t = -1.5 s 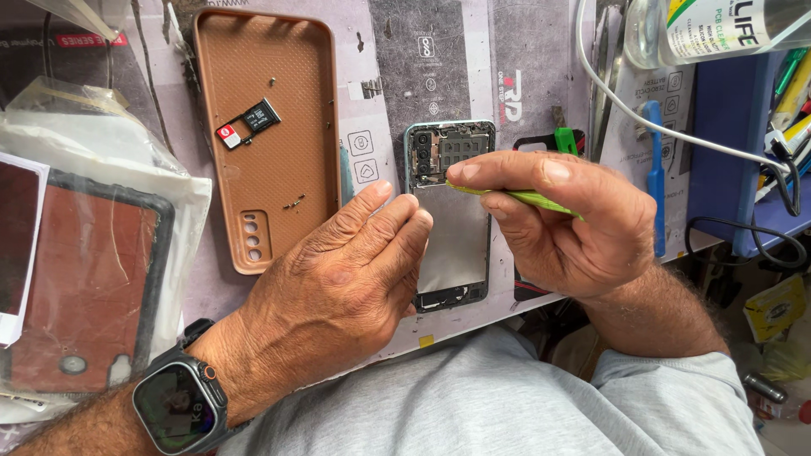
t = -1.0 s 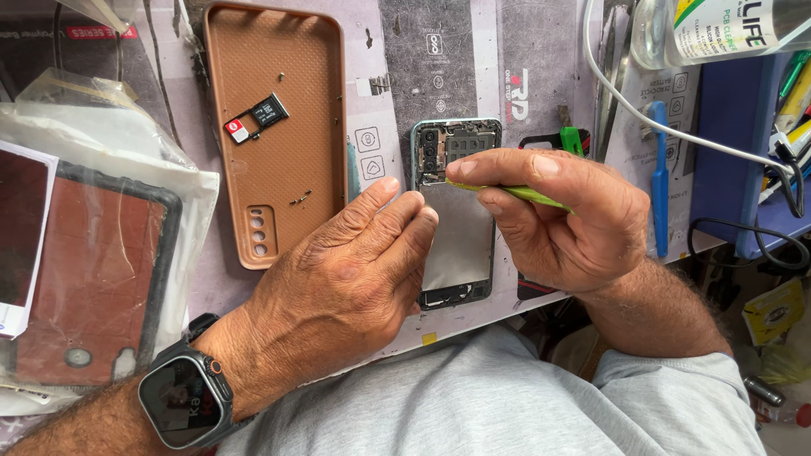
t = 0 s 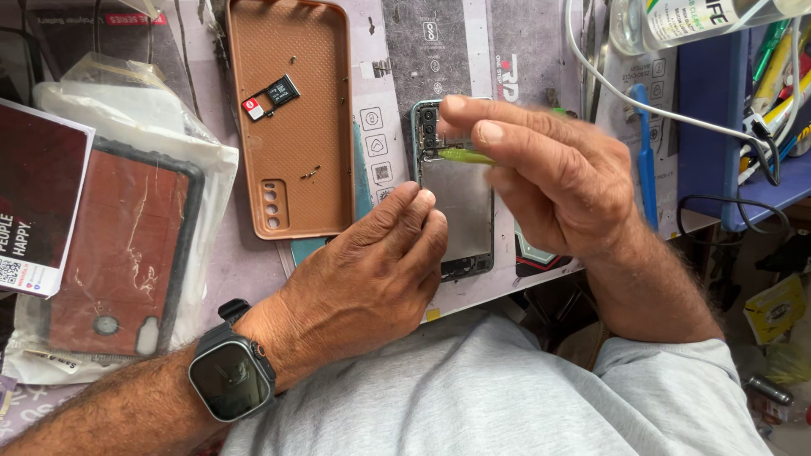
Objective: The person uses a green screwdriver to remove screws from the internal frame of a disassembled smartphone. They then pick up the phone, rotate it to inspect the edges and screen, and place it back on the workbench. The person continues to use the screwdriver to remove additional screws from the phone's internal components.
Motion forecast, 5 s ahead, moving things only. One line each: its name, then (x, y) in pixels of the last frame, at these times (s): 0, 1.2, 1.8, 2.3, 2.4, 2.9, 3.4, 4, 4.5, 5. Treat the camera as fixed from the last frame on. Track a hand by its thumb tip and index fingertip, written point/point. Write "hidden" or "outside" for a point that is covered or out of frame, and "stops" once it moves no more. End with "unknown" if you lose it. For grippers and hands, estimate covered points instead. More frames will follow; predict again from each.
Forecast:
green screwdriver: (466, 156) (485, 162) (488, 170) (499, 158) (502, 173) (374, 178) (366, 168) (574, 141) (556, 144) (547, 145)
left hand: (420, 274)/(419, 246) (428, 280)/(422, 263) (427, 281)/(424, 264) (429, 285)/(421, 266) (426, 285)/(417, 269) (422, 277)/(405, 272) (423, 274)/(411, 267) (397, 205)/(380, 171) (406, 202)/(393, 203) (402, 203)/(395, 210)
right hand: (485, 171)/(478, 135) (462, 179)/(477, 142) (467, 172)/(473, 137) (467, 169)/(486, 136) (472, 164)/(501, 134) (346, 187)/(343, 129) (339, 180)/(333, 119) (544, 158)/(640, 45) (525, 164)/(611, 50) (513, 161)/(597, 53)

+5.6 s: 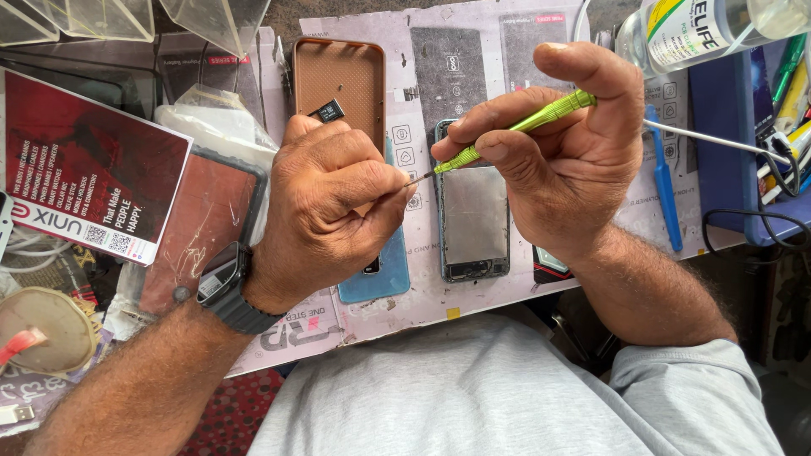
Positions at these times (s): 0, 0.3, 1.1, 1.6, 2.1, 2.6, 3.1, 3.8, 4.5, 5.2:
green screwdriver: (520, 129) (518, 128) (519, 142) (619, 140) (588, 126) (592, 102) (579, 95) (570, 98) (538, 108) (559, 106)
left hand: (415, 189)/(406, 198) (416, 191)/(406, 199) (421, 190)/(405, 198) (433, 248)/(441, 182) (447, 268)/(459, 197) (441, 266)/(450, 197) (441, 268)/(448, 203) (443, 269)/(448, 202) (438, 279)/(445, 200) (436, 286)/(447, 202)
right hand: (495, 143)/(546, 52) (493, 141)/(545, 58) (490, 160)/(551, 77) (587, 152)/(665, 79) (558, 137)/(605, 77) (572, 113)/(618, 60) (552, 108)/(596, 51) (545, 111)/(583, 53) (538, 117)/(547, 78) (533, 119)/(551, 78)

